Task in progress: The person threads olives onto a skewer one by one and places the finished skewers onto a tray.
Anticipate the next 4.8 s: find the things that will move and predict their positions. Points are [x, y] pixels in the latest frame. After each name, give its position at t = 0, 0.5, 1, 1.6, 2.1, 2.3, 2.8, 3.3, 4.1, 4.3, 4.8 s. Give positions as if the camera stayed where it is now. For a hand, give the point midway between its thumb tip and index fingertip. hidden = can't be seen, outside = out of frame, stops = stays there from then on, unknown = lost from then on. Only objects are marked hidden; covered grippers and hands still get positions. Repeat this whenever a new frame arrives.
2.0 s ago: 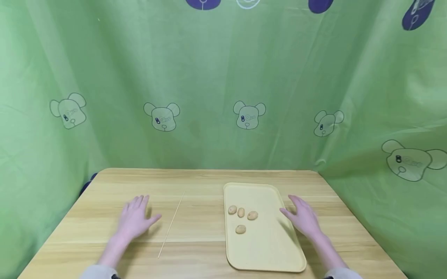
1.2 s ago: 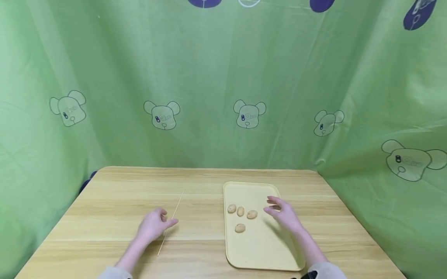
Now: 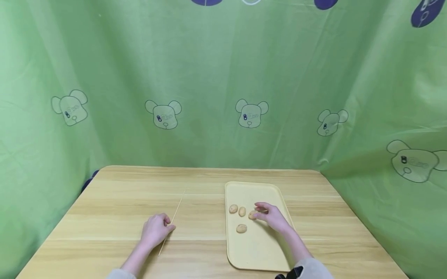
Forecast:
thin bamboo skewer: [170, 225] [171, 222] [176, 220] [175, 223] [179, 223] [180, 222] [183, 218] [188, 220] [206, 218] stops
left hand: [184, 223] [181, 223] [181, 223] [181, 229] [180, 227] [181, 226] [184, 223] [188, 223] [195, 223] stops
right hand: [264, 208] [262, 211] [262, 212] [262, 212] [262, 212] [262, 212] [264, 211] [266, 209] [256, 208] stops

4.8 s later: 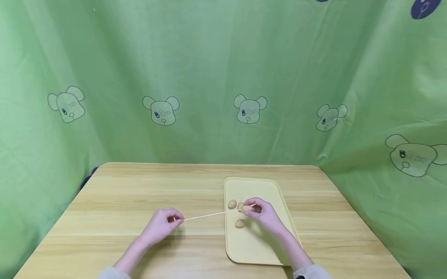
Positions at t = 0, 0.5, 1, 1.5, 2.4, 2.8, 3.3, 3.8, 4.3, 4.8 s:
thin bamboo skewer: [207, 215] [209, 215] [211, 215] [214, 214] [217, 216] [216, 214] [216, 214] [216, 210] stops
left hand: [195, 219] [197, 219] [199, 218] [203, 217] [207, 217] [206, 216] [206, 214] [204, 211] [202, 211] [201, 212]

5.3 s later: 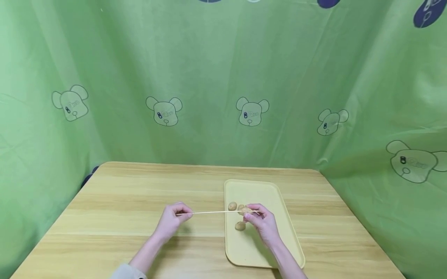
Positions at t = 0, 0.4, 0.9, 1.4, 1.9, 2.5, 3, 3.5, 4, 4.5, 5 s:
thin bamboo skewer: [217, 212] [218, 212] [220, 214] [220, 214] [222, 214] [223, 213] [223, 214] [225, 214] [226, 215] [228, 216] [230, 216]
tan olive: [245, 212] [244, 211] [243, 213] [241, 213] [239, 214] [237, 213] [234, 214] [233, 214] [230, 216] [228, 216] [226, 216]
left hand: [204, 213] [205, 213] [206, 215] [207, 215] [208, 214] [210, 215] [210, 215] [212, 216] [213, 216] stops
right hand: [256, 211] [255, 210] [254, 211] [252, 211] [250, 212] [248, 211] [245, 212] [244, 213] [241, 214] [238, 215] [237, 215]

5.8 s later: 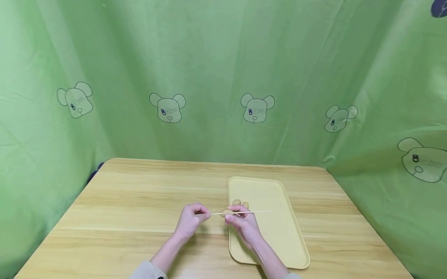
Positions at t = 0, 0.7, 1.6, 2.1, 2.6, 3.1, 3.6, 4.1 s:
thin bamboo skewer: [235, 212] [235, 214] [234, 213] [229, 208] [223, 206] [219, 207] [219, 210] [216, 211]
tan olive: [226, 213] [224, 215] [223, 215] [219, 209] [213, 208] [209, 209] [210, 212] [207, 213]
left hand: [221, 214] [221, 215] [222, 214] [218, 210] [212, 208] [208, 210] [208, 212] [206, 214]
right hand: [237, 212] [235, 214] [236, 212] [247, 206] [257, 206] [258, 215] [254, 220] [254, 219]

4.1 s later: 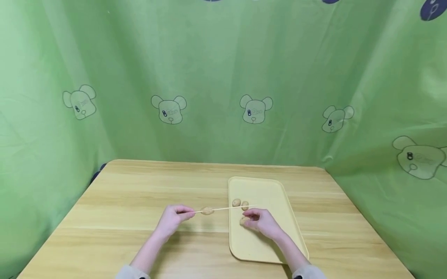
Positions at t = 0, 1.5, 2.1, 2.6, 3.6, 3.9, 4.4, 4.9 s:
tan olive: [244, 222] [253, 209] [254, 208] [252, 210] [249, 212] [247, 212] [245, 211] [244, 208]
right hand: [253, 217] [261, 208] [262, 207] [261, 209] [257, 211] [256, 211] stops

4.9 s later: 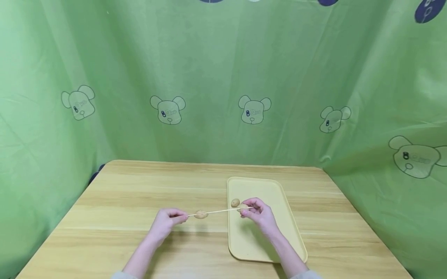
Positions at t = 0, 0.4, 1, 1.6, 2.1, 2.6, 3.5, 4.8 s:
tan olive: [243, 208] [241, 206] [237, 206] [234, 208] [233, 207] [230, 208] [228, 209] [224, 210]
left hand: [199, 215] [198, 214] [199, 214] [203, 215] [204, 215] [205, 214] [208, 214] [209, 215]
right hand: [253, 207] [251, 206] [248, 206] [245, 207] [244, 207] [241, 207] [239, 208] [236, 210]

